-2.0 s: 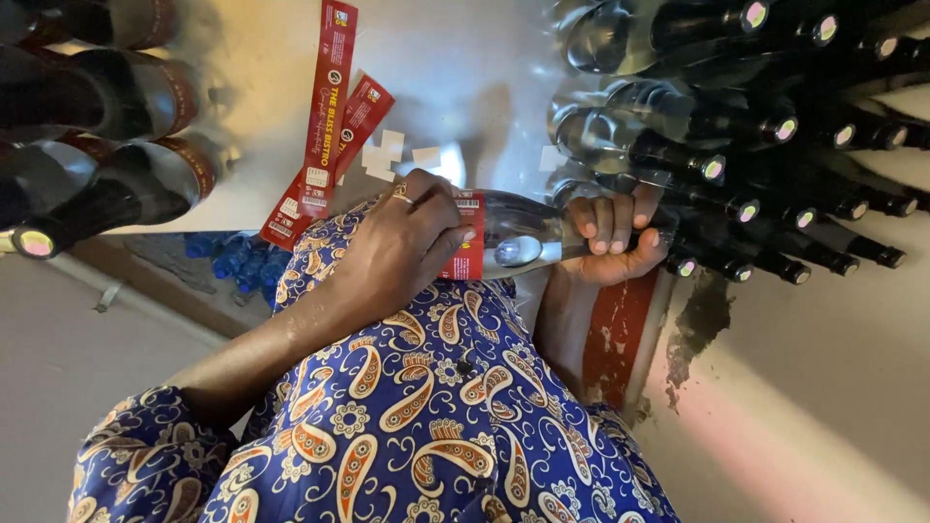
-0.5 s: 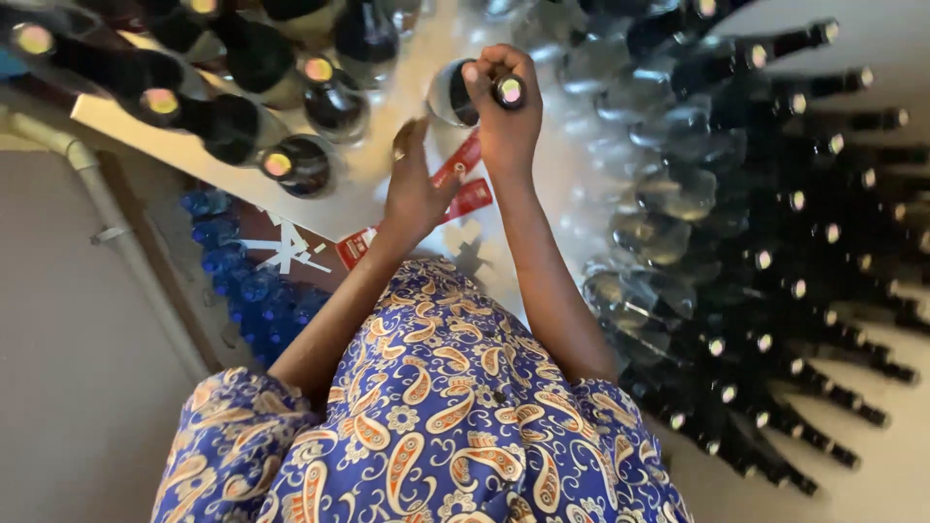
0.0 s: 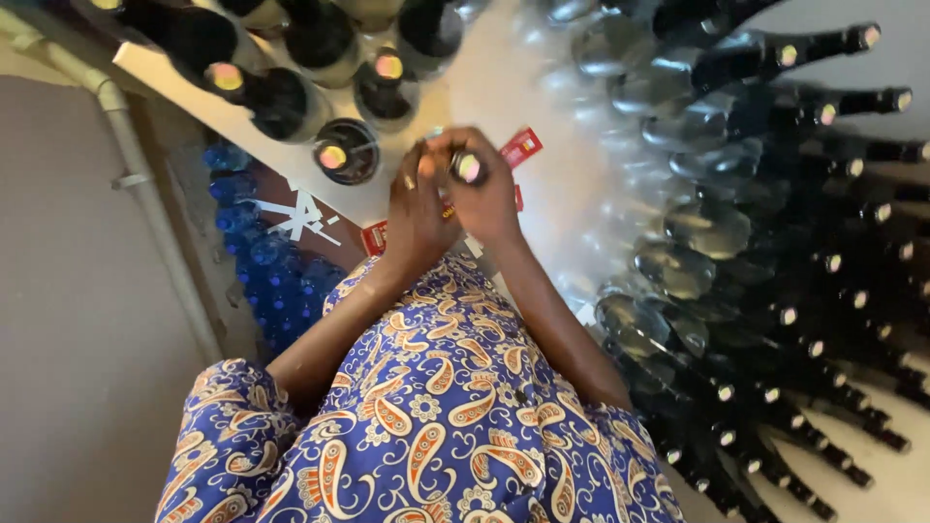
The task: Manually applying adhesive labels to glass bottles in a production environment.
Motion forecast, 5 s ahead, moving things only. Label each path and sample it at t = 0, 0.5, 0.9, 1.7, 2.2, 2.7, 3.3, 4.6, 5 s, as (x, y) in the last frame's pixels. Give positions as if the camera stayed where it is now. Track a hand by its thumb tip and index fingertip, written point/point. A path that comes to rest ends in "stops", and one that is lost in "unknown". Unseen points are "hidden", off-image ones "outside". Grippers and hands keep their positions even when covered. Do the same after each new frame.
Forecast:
glass bottle with black neck: (453, 163) (194, 217) (99, 93) (153, 102) stops
red label strip: (509, 154) (509, 154) (509, 154) (477, 189) (468, 209) (589, 233) (581, 209) (606, 300) (578, 236)
left hand: (458, 199)/(434, 153) (241, 193)/(197, 186) (130, 47)/(53, 44) (194, 110)/(79, 85) (419, 237)/(416, 220) (574, 227)/(577, 218) (571, 210)/(570, 199) (607, 308)/(615, 293) (590, 307)/(603, 307)
right hand: (417, 162)/(432, 142) (439, 231)/(447, 182) (504, 198)/(507, 173) (523, 156)/(534, 167) (552, 186)/(551, 189) (648, 264)/(656, 214) (601, 330)/(595, 312) (632, 323)/(618, 312) (563, 386)/(579, 366)

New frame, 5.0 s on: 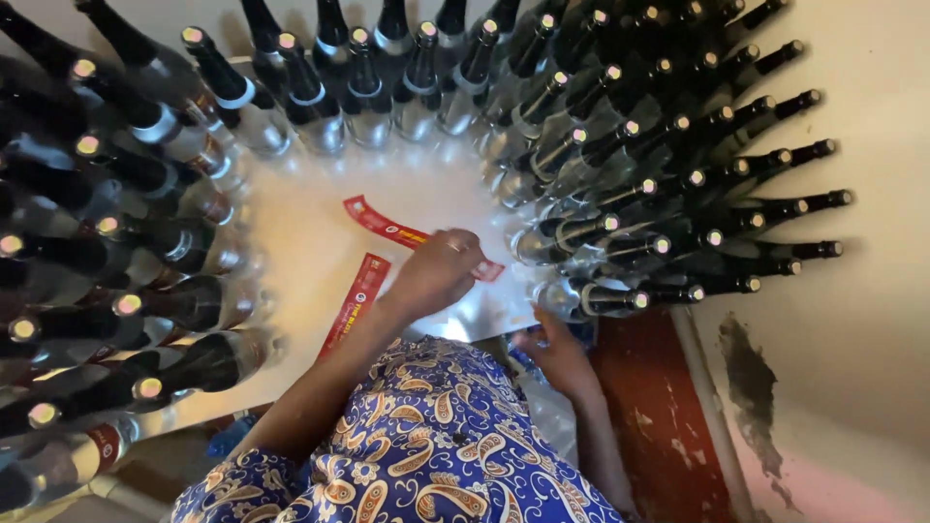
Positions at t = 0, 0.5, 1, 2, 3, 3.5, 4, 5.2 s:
glass bottle with black neck: hidden hidden (460, 212) (439, 238) (437, 249) (426, 243) (423, 238) (486, 298)
red label strip: (414, 238) (496, 281) (489, 271) (420, 264) (414, 269) (406, 260) (403, 252) (451, 309)
left hand: (476, 269)/(482, 260) (524, 225)/(520, 183) (484, 185)/(461, 192) (418, 262)/(401, 255) (409, 267)/(401, 271) (400, 254)/(404, 259) (401, 254)/(410, 261) (453, 296)/(436, 290)
right hand: (525, 337)/(531, 310) (531, 305)/(536, 294) (599, 271)/(597, 270) (484, 266)/(483, 266) (465, 257)/(463, 262) (456, 235)/(444, 249) (446, 248)/(428, 238) (581, 246)/(579, 258)

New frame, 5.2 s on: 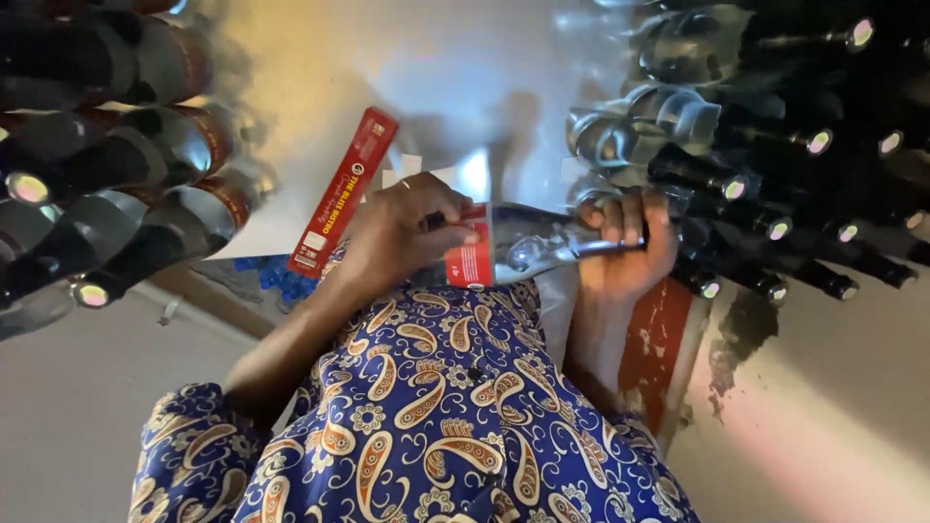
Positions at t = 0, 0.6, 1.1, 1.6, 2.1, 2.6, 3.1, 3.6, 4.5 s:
glass bottle with black neck: (516, 244) (520, 253) (516, 254) (501, 257) (470, 225) (272, 273) (128, 311) (63, 305) (74, 299)
red label strip: (468, 247) (475, 254) (470, 260) (460, 259) (429, 229) (284, 254) (166, 275) (158, 272) (145, 268)
red label strip: (343, 192) (343, 192) (343, 192) (343, 192) (343, 192) (343, 192) (343, 192) (343, 192) (369, 171)
left hand: (474, 238)/(455, 222) (480, 243)/(468, 238) (491, 230)/(469, 217) (440, 254)/(446, 225) (377, 228)/(381, 193) (307, 247)/(241, 227) (145, 284)/(102, 311) (93, 291)/(32, 320) (373, 121)/(371, 107)
right hand: (662, 207)/(652, 220) (660, 253)/(659, 258) (656, 263)/(658, 258) (644, 251)/(649, 245) (610, 219)/(622, 213) (229, 340)/(220, 315) (341, 179)/(322, 151) (395, 117)/(402, 75) (404, 106)/(388, 103)

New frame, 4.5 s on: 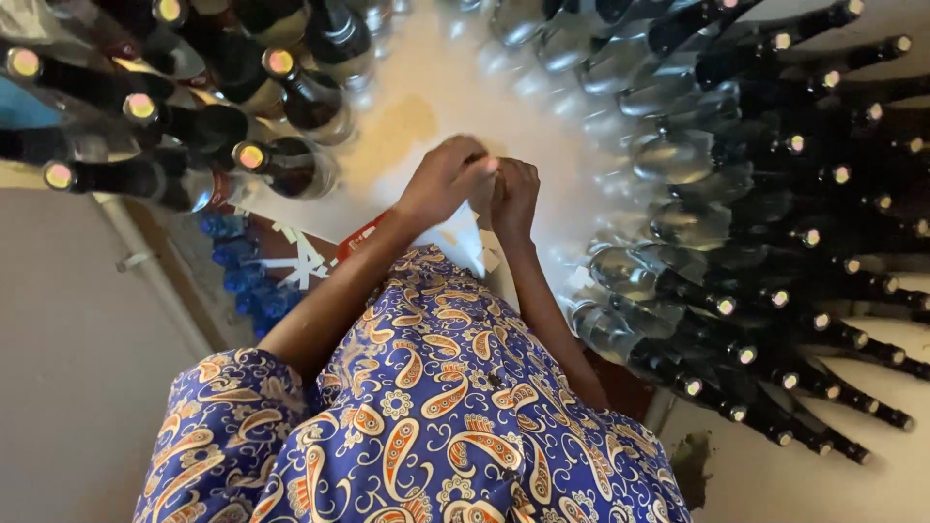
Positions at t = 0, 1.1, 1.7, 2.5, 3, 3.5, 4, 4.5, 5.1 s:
red label strip: (458, 200) (536, 216) (542, 140) (537, 142) (574, 235) (567, 216) (534, 209) (609, 247) (515, 210)
left hand: (496, 162)/(491, 157) (544, 198)/(557, 197) (542, 120)/(538, 96) (478, 78)/(452, 44) (585, 220)/(600, 212) (576, 216)/(584, 192) (579, 272)/(583, 271) (615, 35)/outside (567, 162)/(542, 157)
right hand: (498, 173)/(491, 165) (600, 242)/(586, 235) (538, 235)/(580, 212) (611, 218)/(624, 213) (638, 218)/(633, 192) (630, 231)/(613, 213) (618, 312)/(596, 291) (622, 308)/(619, 296) (593, 241)/(594, 238)

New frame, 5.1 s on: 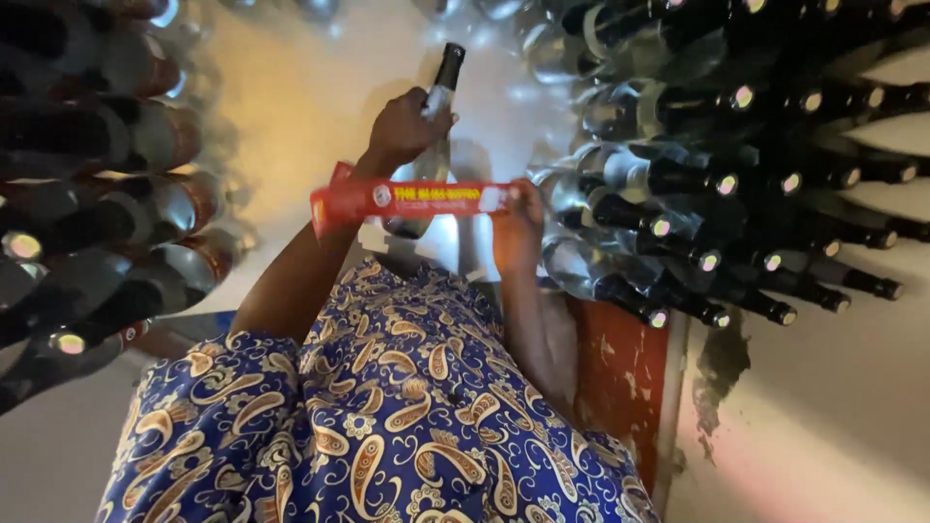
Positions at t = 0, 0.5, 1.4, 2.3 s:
glass bottle with black neck: (429, 145) (437, 143) (435, 168) (424, 165)
red label strip: (418, 199) (387, 192) (401, 183) (387, 172)
left hand: (453, 114)/(428, 117) (430, 208)/(423, 191) (412, 168)/(398, 175) (395, 158)/(396, 169)
right hand: (514, 193)/(519, 183) (485, 197)/(483, 197) (478, 195)/(477, 193) (458, 180)/(456, 168)

